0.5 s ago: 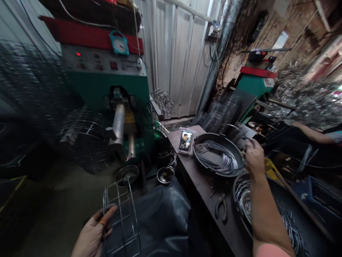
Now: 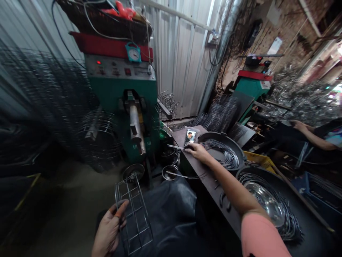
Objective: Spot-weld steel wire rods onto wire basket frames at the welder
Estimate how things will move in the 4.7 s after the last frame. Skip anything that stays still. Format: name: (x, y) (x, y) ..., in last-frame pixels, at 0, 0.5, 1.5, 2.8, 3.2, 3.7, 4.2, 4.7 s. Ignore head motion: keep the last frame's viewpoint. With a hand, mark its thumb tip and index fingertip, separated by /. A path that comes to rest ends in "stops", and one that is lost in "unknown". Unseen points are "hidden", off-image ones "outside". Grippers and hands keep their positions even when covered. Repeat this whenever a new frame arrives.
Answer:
round wire basket frame: (134, 213) (128, 181) (132, 172) (132, 170) (133, 169) (132, 170) (133, 167) (132, 167)
pair of U-shaped steel wire rods: (184, 161) (164, 156) (156, 164) (151, 156) (152, 155) (153, 154) (157, 153) (150, 156)
left hand: (129, 203)/(127, 202) (124, 172)/(123, 173) (130, 163)/(127, 164) (132, 160)/(130, 161) (131, 158)/(130, 160) stops
right hand: (185, 149)/(184, 149) (168, 154)/(168, 155) (160, 155)/(160, 156) (155, 151)/(154, 151) (155, 150)/(154, 150) (159, 148)/(158, 148) (170, 156)/(168, 155) (153, 154)/(151, 155)

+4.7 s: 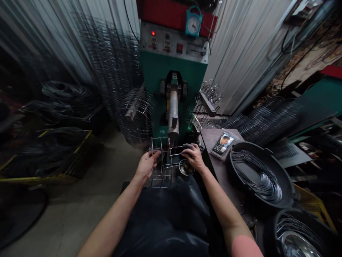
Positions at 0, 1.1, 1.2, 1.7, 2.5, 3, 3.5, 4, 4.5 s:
round wire basket frame: (160, 163) (162, 158) (162, 161) (163, 193) (149, 197) (155, 184) (159, 172) (162, 167) (161, 166)
pair of U-shaped steel wire rods: (179, 155) (179, 152) (180, 151) (196, 164) (182, 191) (178, 176) (177, 162) (180, 156) (181, 154)
left hand: (162, 152)/(159, 153) (163, 146)/(159, 147) (162, 150)/(158, 150) (147, 213)/(145, 175) (143, 215)/(141, 196) (153, 184)/(150, 174) (160, 162)/(156, 162) (162, 155)/(158, 157) (162, 153)/(158, 155)
right hand: (182, 154)/(181, 154) (182, 147)/(182, 147) (185, 152)/(185, 148) (180, 178)/(177, 185) (215, 181)/(214, 174) (184, 172)/(184, 172) (182, 156)/(183, 158) (182, 149)/(183, 152) (184, 151)/(184, 148)

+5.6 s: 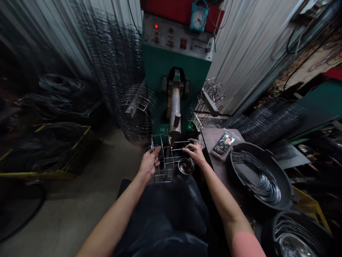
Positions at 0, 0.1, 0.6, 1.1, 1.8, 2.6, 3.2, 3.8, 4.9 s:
round wire basket frame: (162, 158) (163, 158) (163, 155) (150, 181) (162, 245) (154, 239) (157, 246) (163, 236) (163, 231)
pair of U-shaped steel wire rods: (180, 150) (180, 149) (181, 148) (185, 169) (173, 147) (166, 157) (168, 157) (172, 149) (172, 146)
left hand: (162, 148)/(157, 151) (163, 146)/(157, 150) (163, 145)/(157, 149) (130, 169)/(132, 168) (161, 154)/(163, 148) (154, 170)/(162, 159) (159, 166)/(162, 159) (159, 154)/(167, 149) unknown
right hand: (183, 148)/(184, 150) (183, 146)/(184, 148) (182, 146)/(184, 148) (196, 179)/(196, 169) (185, 151)/(183, 147) (177, 163)/(172, 156) (177, 163)/(173, 159) (181, 154)/(177, 151) (179, 151)/(177, 149)

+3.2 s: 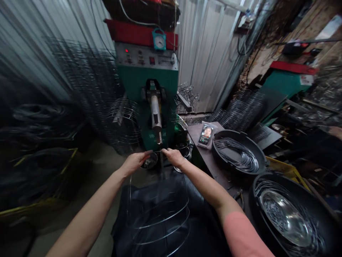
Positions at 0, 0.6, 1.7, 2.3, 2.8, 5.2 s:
round wire basket frame: (159, 220) (164, 215) (163, 212) (160, 212) (160, 208) (143, 206)
pair of U-shaped steel wire rods: (156, 151) (159, 144) (159, 143) (159, 143) (162, 144) (166, 165)
left hand: (149, 158)/(151, 152) (149, 151)/(155, 146) unknown
right hand: (166, 154)/(162, 152) (168, 147)/(165, 146) (166, 145)/(164, 145) (165, 145)/(165, 146) (172, 147)/(172, 151) (272, 209)/(270, 210)

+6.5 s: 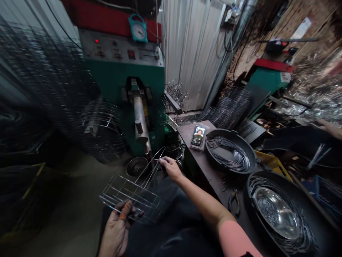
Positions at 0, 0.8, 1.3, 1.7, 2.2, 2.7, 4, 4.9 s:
round wire basket frame: (131, 200) (131, 201) (133, 198) (132, 198) (136, 205) (140, 215) (138, 216) (132, 195)
pair of U-shaped steel wire rods: (153, 164) (151, 165) (150, 162) (148, 162) (150, 166) (155, 165) (155, 170) (154, 155)
short steel wire piece: (158, 159) (154, 159) (154, 159) (152, 159) (151, 167) (149, 176) (153, 178) (152, 162)
left hand: (133, 204)/(130, 202) (133, 203)/(130, 202) (132, 202)/(131, 201) (130, 202)/(129, 201) (125, 210)/(125, 208) (149, 185)/(141, 178) (151, 187)/(145, 184) (151, 167)/(147, 168)
right hand: (159, 159)/(160, 165) (158, 159)/(157, 164) (156, 159)/(157, 165) (154, 160)/(154, 164) (153, 167)/(153, 171) (152, 175)/(150, 180) (155, 178)/(153, 183) (154, 162)/(151, 164)

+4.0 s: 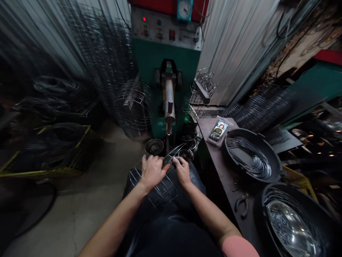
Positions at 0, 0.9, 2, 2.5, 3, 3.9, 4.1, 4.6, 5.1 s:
round wire basket frame: (155, 184) (152, 166) (151, 158) (150, 157) (150, 160) (149, 157) (152, 163) (150, 197) (156, 176)
pair of U-shaped steel wire rods: (174, 151) (175, 138) (173, 134) (173, 133) (171, 136) (168, 137) (171, 133) (168, 145) (176, 152)
short steel wire piece: (172, 158) (172, 144) (172, 138) (172, 137) hidden hidden hidden hidden hidden
left hand: (168, 164)/(164, 161) (171, 148)/(167, 148) (171, 141)/(166, 142) (170, 140)/(165, 141) (169, 140)/(163, 140) (167, 137)/(161, 138) (167, 140)/(162, 136) unknown
right hand: (174, 158)/(171, 162) (175, 144)/(171, 146) (174, 137)/(172, 140) (173, 137)/(171, 139) (172, 165)/(169, 163) (167, 165)/(165, 165) (167, 166)/(164, 169) (176, 187)/(170, 189) (225, 170)/(222, 165)

